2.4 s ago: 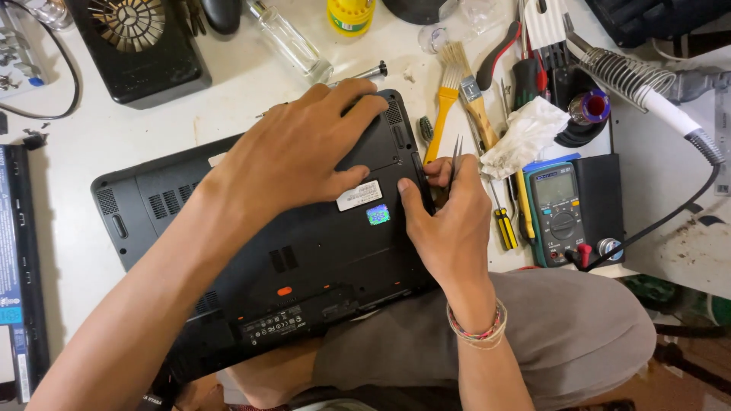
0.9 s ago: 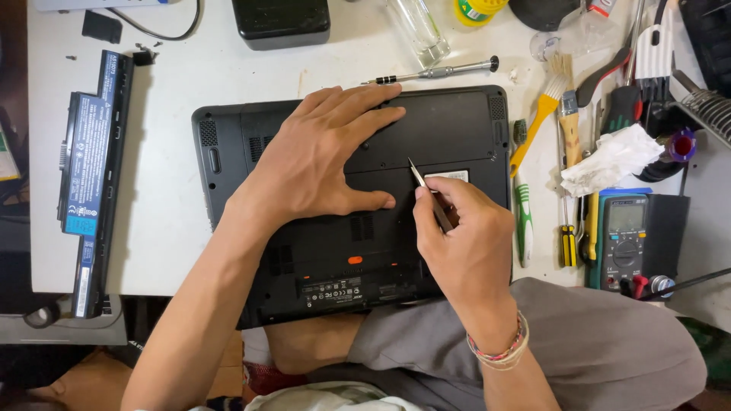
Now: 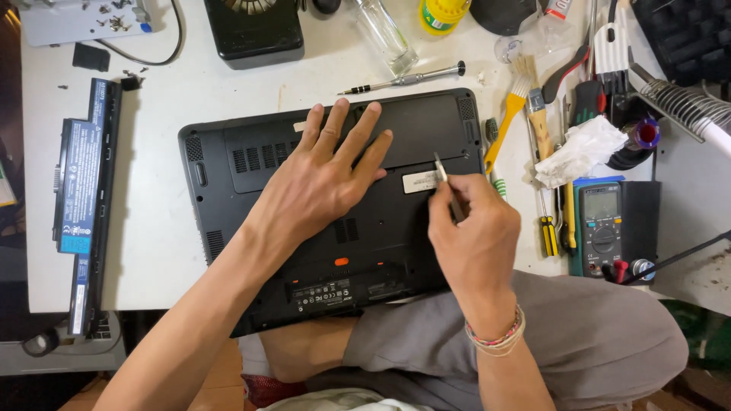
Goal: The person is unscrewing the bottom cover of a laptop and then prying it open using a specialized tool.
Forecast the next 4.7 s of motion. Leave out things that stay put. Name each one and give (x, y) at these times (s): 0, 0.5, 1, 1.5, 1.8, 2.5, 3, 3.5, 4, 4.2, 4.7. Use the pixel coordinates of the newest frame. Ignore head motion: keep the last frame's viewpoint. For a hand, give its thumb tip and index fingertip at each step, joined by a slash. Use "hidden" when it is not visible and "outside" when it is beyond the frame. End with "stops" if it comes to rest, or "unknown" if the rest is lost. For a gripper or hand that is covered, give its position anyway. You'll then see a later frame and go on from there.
metal tweezers: (448, 186) (474, 174) (476, 177) (487, 180) (492, 174) (494, 171) (488, 169) stops
left hand: (380, 164)/(381, 127) (381, 164)/(384, 127) (380, 164)/(383, 126) (381, 164)/(383, 127) (381, 165)/(385, 127) (378, 160)/(383, 119) (382, 157)/(383, 124) (387, 160)/(388, 128) (384, 161)/(388, 127) (389, 162)/(390, 129) (417, 168)/(410, 105)
right hand: (444, 189)/(446, 192) (471, 176)/(473, 176) (473, 178)/(478, 179) (487, 184)/(491, 180) (491, 178)/(492, 171) (496, 177)/(503, 172) (489, 174)/(495, 170) (484, 161)/(496, 173) stops

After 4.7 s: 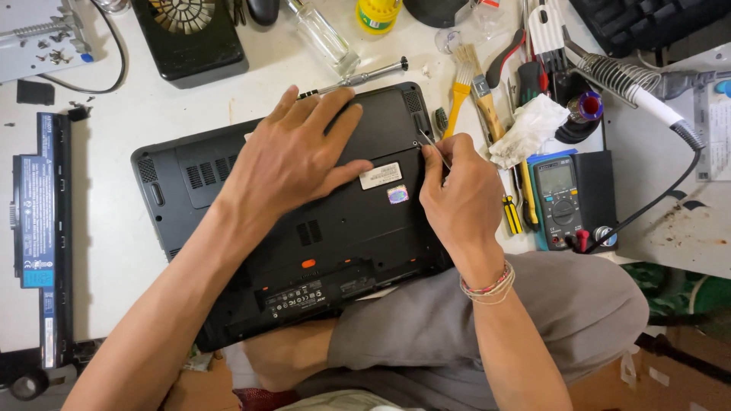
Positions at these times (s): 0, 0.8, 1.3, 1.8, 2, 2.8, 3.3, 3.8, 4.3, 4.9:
metal tweezers: (439, 153) (440, 151) (439, 153) (436, 154) (434, 156) (353, 169) (353, 169) (355, 172) (355, 177) (357, 180)
left hand: (368, 164)/(352, 105) (390, 126)/(389, 95) (398, 137)/(398, 100) (345, 167)/(340, 121) (304, 163)/(301, 127) (293, 187)/(253, 123) (285, 173)/(269, 128) (296, 171)/(278, 127) (329, 157)/(301, 112) (323, 164)/(298, 122)
right hand: (430, 150)/(443, 160) (430, 144)/(439, 154) (429, 146)/(438, 155) (430, 155)/(439, 159) (430, 158)/(441, 161) (349, 170)/(358, 174) (350, 172)/(356, 174) (350, 174)/(358, 176) (341, 172)/(355, 175) (340, 176)/(356, 181)

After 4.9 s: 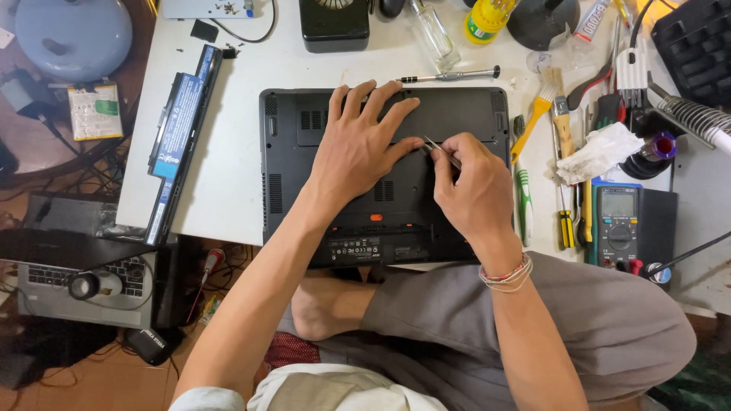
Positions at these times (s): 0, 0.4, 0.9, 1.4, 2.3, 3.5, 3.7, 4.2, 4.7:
metal tweezers: (447, 156) (447, 158) (448, 157) (447, 159) (453, 159) (460, 167) (460, 169) (475, 167) (482, 172)
left hand: (421, 139)/(414, 100) (420, 140)/(413, 102) (421, 140)/(414, 102) (422, 141)/(414, 101) (423, 141)/(412, 104) (427, 141)/(419, 103) (427, 140)/(419, 103) (448, 151)/(453, 107) (420, 147)/(435, 107)
right hand: (433, 149)/(444, 158) (435, 153)/(446, 160) (437, 154)/(445, 159) (437, 155)/(444, 161) (446, 154)/(453, 152) (459, 168)/(456, 159) (460, 169)/(458, 162) (479, 166)/(477, 164) (486, 171)/(483, 169)

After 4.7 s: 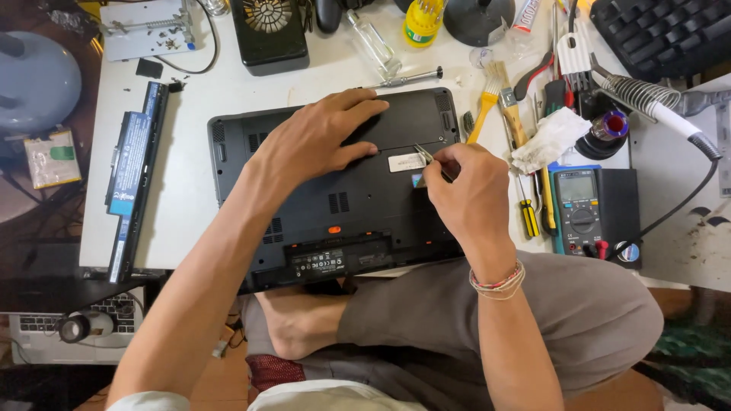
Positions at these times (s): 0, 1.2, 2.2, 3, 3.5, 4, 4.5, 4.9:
metal tweezers: (436, 166) (449, 158) (460, 158) (463, 156) (462, 157) (461, 158) (458, 152) (458, 152)
left hand: (372, 150)/(381, 109) (383, 139)/(407, 108) (439, 138)/(439, 96) (441, 138)/(436, 104) (442, 137)/(434, 104) (442, 137)/(436, 105) (442, 133)/(445, 99) (443, 134)/(441, 100)
right hand: (439, 164)/(438, 162) (453, 157)/(452, 156) (461, 160)/(465, 159) (459, 158)/(463, 155) (459, 156)/(465, 154) (463, 163)/(466, 161) stops

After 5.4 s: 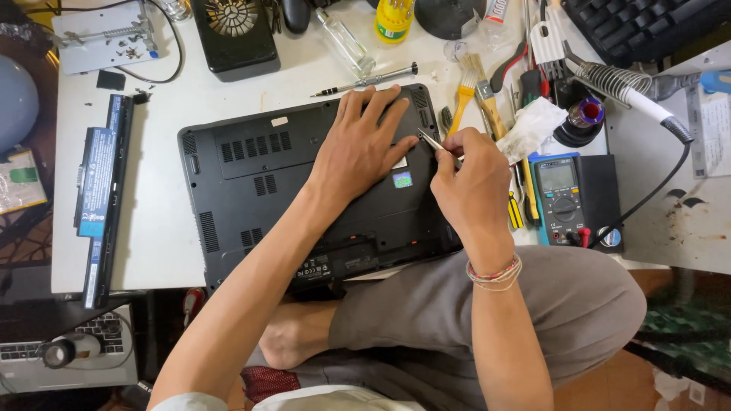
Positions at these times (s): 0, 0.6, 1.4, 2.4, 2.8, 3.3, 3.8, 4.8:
metal tweezers: (441, 150) (456, 154) (410, 153) (383, 169) (436, 161) (440, 159) (436, 148) (432, 144)
left hand: (419, 133)/(403, 100) (416, 133)/(402, 101) (345, 221)/(333, 176) (358, 211)/(341, 175) (396, 193)/(386, 153) (425, 180)/(413, 136) (420, 175)/(413, 134) (410, 140)/(417, 90)
right hand: (443, 154)/(447, 149) (458, 159)/(461, 157) (418, 163)/(419, 163) (386, 171)/(392, 176) (434, 161)/(443, 166) (440, 159)/(447, 158) (445, 157)/(447, 162) (436, 152)/(428, 166)

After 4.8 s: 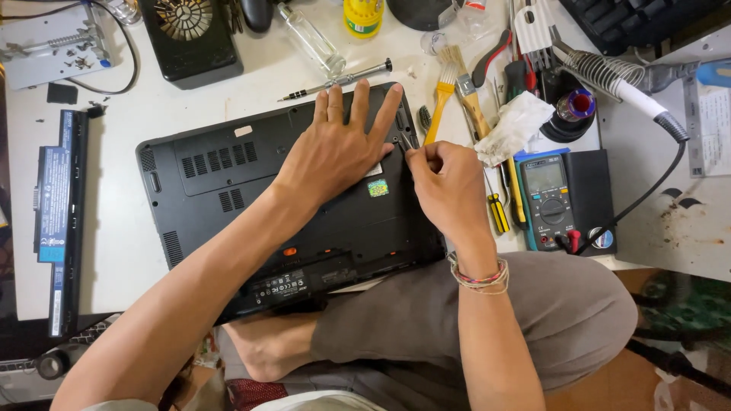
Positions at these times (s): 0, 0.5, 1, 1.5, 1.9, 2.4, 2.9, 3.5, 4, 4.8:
metal tweezers: (415, 144) (417, 156) (417, 152) (407, 138) (413, 152) (416, 152) (397, 142) (402, 157) (402, 168) (425, 164)
left hand: (392, 137)/(396, 84) (397, 142)/(371, 82) (398, 141)/(373, 83) (395, 135)/(386, 86) (390, 146)/(368, 88) (359, 178)/(350, 113) (314, 162)/(307, 134) (316, 180)/(322, 153) (329, 179)/(309, 140) (331, 212)/(346, 191)
right hand: (419, 152)/(411, 167) (416, 153)/(416, 161) (413, 147)/(415, 159) (413, 147)/(407, 159) (408, 152)/(411, 154) (411, 154)/(416, 154) (394, 158)/(395, 135) (401, 171)/(400, 150) (398, 179)/(395, 158) (420, 182)/(427, 167)

